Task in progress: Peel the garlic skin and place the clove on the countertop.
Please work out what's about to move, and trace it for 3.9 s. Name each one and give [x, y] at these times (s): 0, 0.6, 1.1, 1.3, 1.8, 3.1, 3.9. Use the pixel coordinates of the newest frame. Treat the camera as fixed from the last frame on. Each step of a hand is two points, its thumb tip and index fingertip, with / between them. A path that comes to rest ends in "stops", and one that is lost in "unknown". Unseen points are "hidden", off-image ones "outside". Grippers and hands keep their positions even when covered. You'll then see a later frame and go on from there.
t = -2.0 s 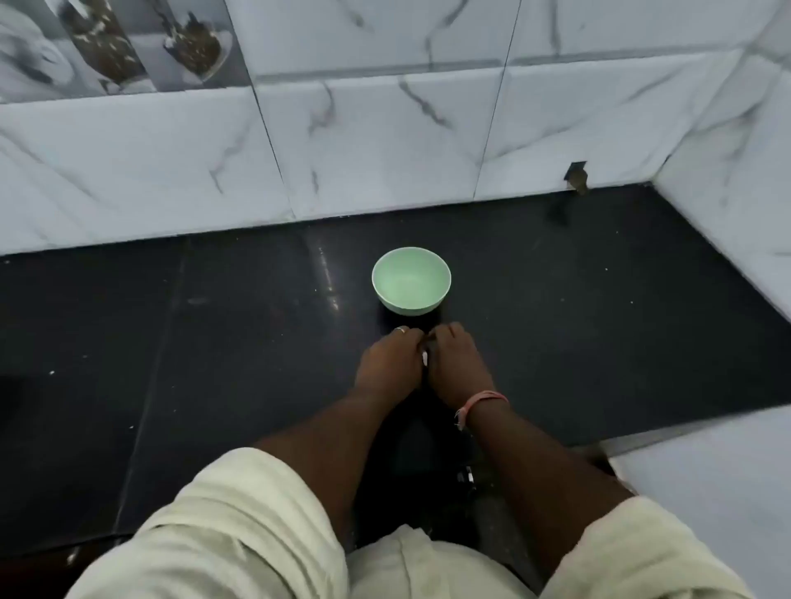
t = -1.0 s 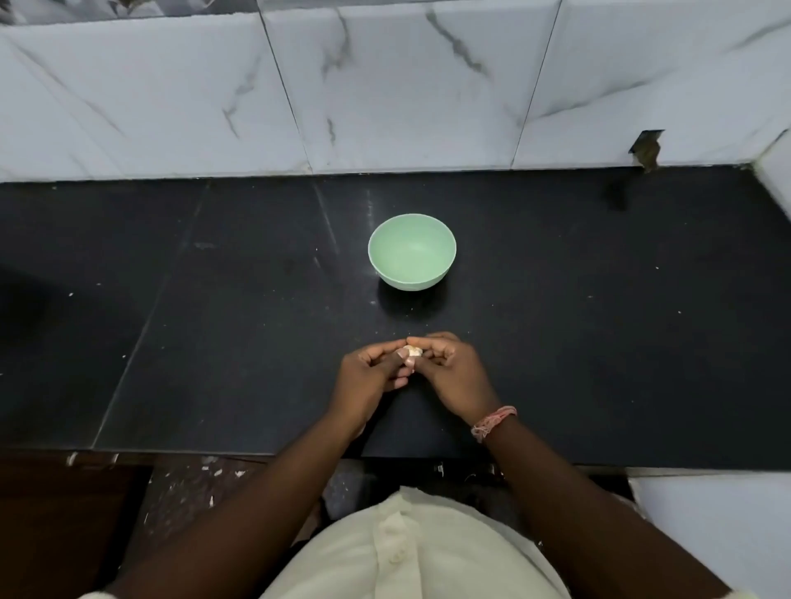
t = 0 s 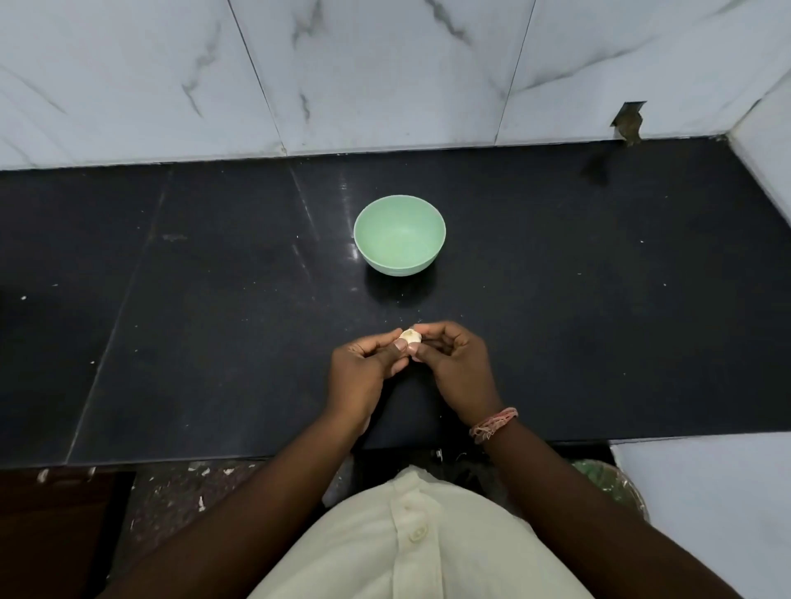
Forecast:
white garlic bulb: [410, 337] [445, 330] [461, 327] [418, 348] [392, 335] [408, 334] [410, 334]
small garlic clove: hidden [415, 340] [431, 322] [432, 322] [468, 314] [477, 316] [477, 316]
left hand: [404, 346]/[403, 332] [415, 341]/[417, 333] [420, 323]/[424, 314] [416, 341]/[424, 337] [390, 337]/[397, 322] [412, 339]/[412, 318] [417, 340]/[426, 323]
right hand: [413, 350]/[413, 333] [449, 332]/[452, 319] [463, 323]/[467, 320] [422, 348]/[424, 334] [479, 323]/[470, 320] [422, 328]/[414, 329] [419, 326]/[418, 328]

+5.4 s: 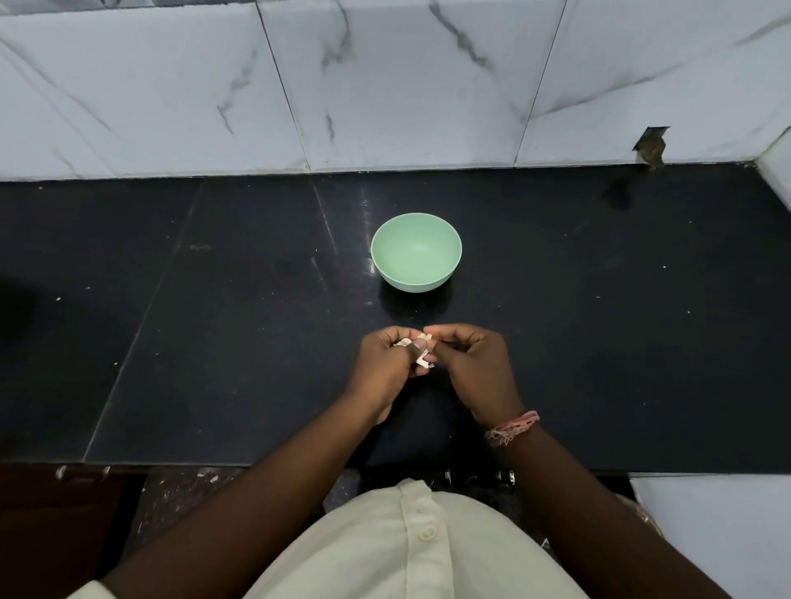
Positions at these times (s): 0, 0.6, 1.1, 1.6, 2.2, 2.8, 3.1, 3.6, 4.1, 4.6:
white garlic bulb: [414, 350] [410, 350] [408, 359] [394, 366] [383, 364] [397, 373] [407, 378] [428, 366] [427, 343] [426, 352]
small garlic clove: hidden [449, 347] [422, 347] [410, 351] [422, 350] [417, 341] [434, 352] [483, 336] [496, 322] [497, 321]
left hand: [420, 342]/[427, 345] [417, 343]/[417, 339] [428, 353]/[424, 345] [408, 352]/[404, 342] [395, 352]/[401, 341] [411, 347]/[416, 346] [429, 345]/[427, 356] [435, 344]/[440, 345] [424, 348]/[428, 333] [425, 351]/[426, 334]
right hand: [430, 342]/[427, 332] [450, 342]/[449, 331] [427, 350]/[423, 339] [414, 346]/[404, 342] [426, 352]/[414, 342] [430, 348]/[421, 333] [437, 358]/[429, 348] [484, 338]/[480, 341] [500, 328]/[494, 321] [425, 346]/[432, 344]

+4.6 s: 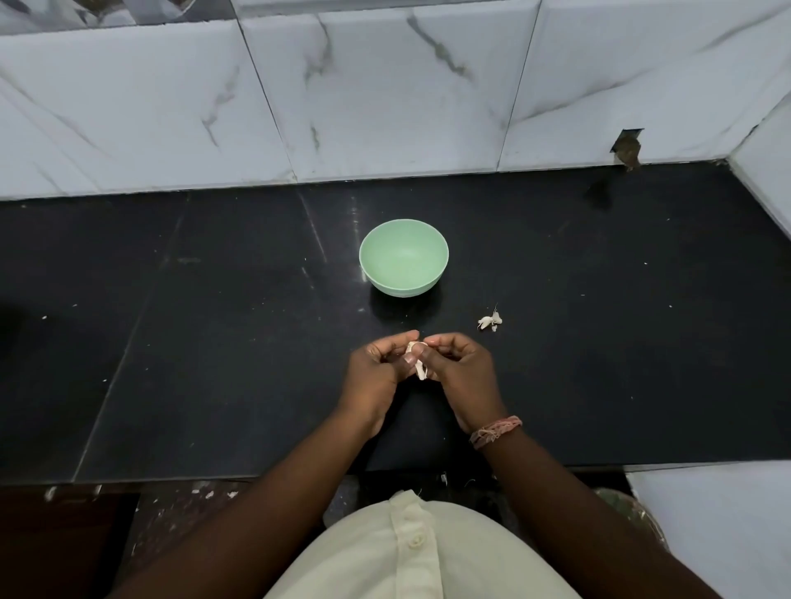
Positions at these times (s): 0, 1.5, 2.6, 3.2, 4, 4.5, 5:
white garlic bulb: [417, 356] [418, 351] [407, 343] [422, 347] [410, 349] [401, 342] [413, 343]
garlic clove with thin tail: hidden hidden [439, 338] [500, 330] [512, 342] stops
small garlic clove: hidden hidden hidden hidden hidden [452, 330] [501, 331]
left hand: [415, 355]/[416, 337] [418, 356]/[413, 338] [404, 345]/[406, 331] [421, 350]/[422, 336] [411, 356]/[411, 336] [398, 346]/[401, 332] [411, 345]/[413, 336]
right hand: [416, 350]/[422, 348] [488, 331]/[488, 326] [442, 333]/[435, 328] [505, 331]/[499, 339] [426, 344]/[415, 341] [453, 337]/[450, 331] [507, 333]/[505, 334]

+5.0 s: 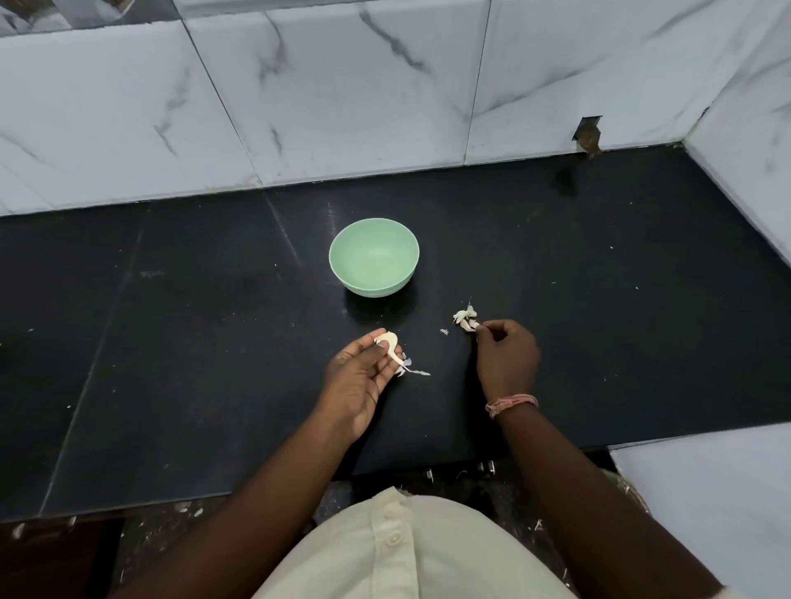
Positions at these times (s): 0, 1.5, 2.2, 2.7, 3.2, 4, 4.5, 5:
white garlic bulb: [388, 343] [393, 342] [399, 373] [378, 378] [384, 364] [388, 350] [376, 351] [380, 358]
small garlic clove: hidden [406, 334] [419, 332] [411, 334] [483, 326] stops
small garlic clove: hidden hidden hidden hidden hidden hidden [423, 335] [404, 357]
left hand: [386, 345]/[388, 336] [389, 340]/[394, 329] [416, 338]/[418, 345] [394, 351]/[402, 348] [380, 358]/[400, 343] [386, 355]/[392, 334] [370, 349]/[379, 334] [405, 348]/[409, 343]
right hand: [482, 326]/[480, 327] [411, 332]/[405, 327] [421, 336]/[417, 329] [412, 339]/[404, 334] [484, 324]/[482, 324] [399, 342]/[393, 343] [421, 342]/[422, 335] [408, 350]/[409, 353]

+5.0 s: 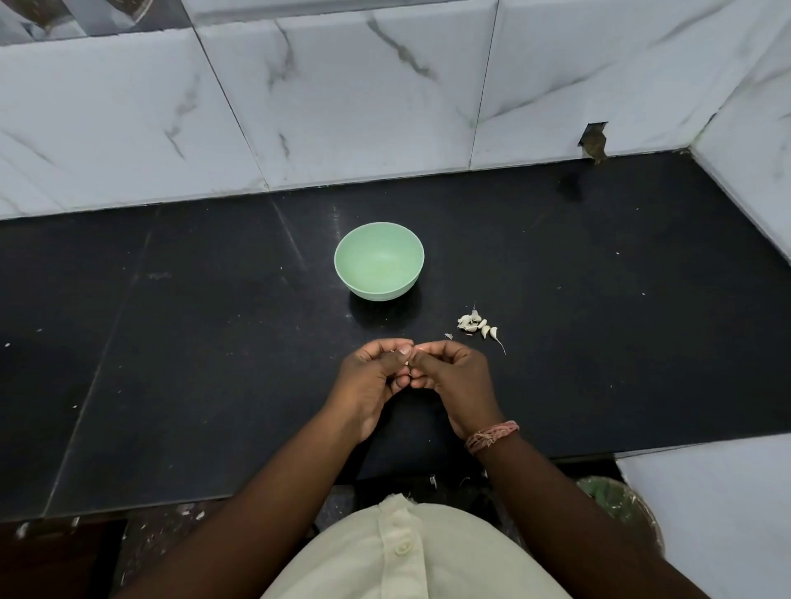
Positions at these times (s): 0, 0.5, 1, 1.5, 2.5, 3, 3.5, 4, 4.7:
white garlic bulb: [384, 361] [388, 369] [389, 365] [398, 357] [398, 363] [398, 354] [390, 374] [394, 375] [378, 378]
small garlic clove: [408, 361] [410, 353] [447, 337] [460, 341] [484, 349] stops
left hand: [409, 352]/[413, 347] [397, 345]/[400, 346] [390, 345]/[404, 348] [398, 362]/[400, 341] [401, 362]/[399, 345] [391, 352]/[397, 338] [410, 342]/[408, 347] [413, 348]/[412, 347] [398, 355]/[401, 347]
right hand: [412, 355]/[414, 357] [411, 353]/[428, 355] [451, 339]/[449, 342] [442, 338]/[440, 337] [407, 357]/[404, 359] [417, 341]/[408, 345] [414, 354]/[407, 349] [413, 355]/[408, 336] [409, 359]/[403, 352]

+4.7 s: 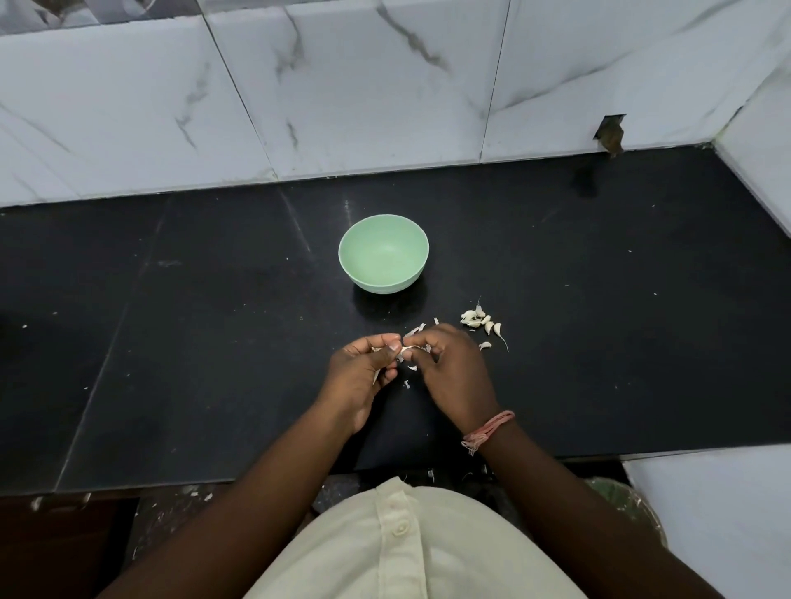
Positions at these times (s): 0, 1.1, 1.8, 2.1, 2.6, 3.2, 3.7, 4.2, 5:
white garlic bulb: [377, 371] [399, 348] [398, 352] [388, 351] hidden hidden [365, 345] [380, 347] [388, 348]
small garlic clove: [414, 350] [488, 333] [488, 333] [488, 333] hidden hidden hidden hidden hidden
small garlic clove: hidden hidden hidden [433, 338] [490, 324] [487, 332] [487, 332] [487, 332] hidden
left hand: [398, 348]/[401, 341] [395, 358]/[399, 333] [393, 359]/[400, 340] [386, 354]/[389, 336] [418, 330]/[435, 319] [379, 345]/[403, 334] [364, 347]/[368, 329] [380, 347]/[385, 326] [387, 345]/[396, 330]
right hand: [409, 352]/[403, 345] [402, 345]/[404, 341] [411, 344]/[404, 345] [434, 337]/[428, 335] [496, 328]/[494, 324] [423, 347]/[432, 330] [415, 340]/[402, 332] [388, 343]/[383, 341] [439, 332]/[443, 327]

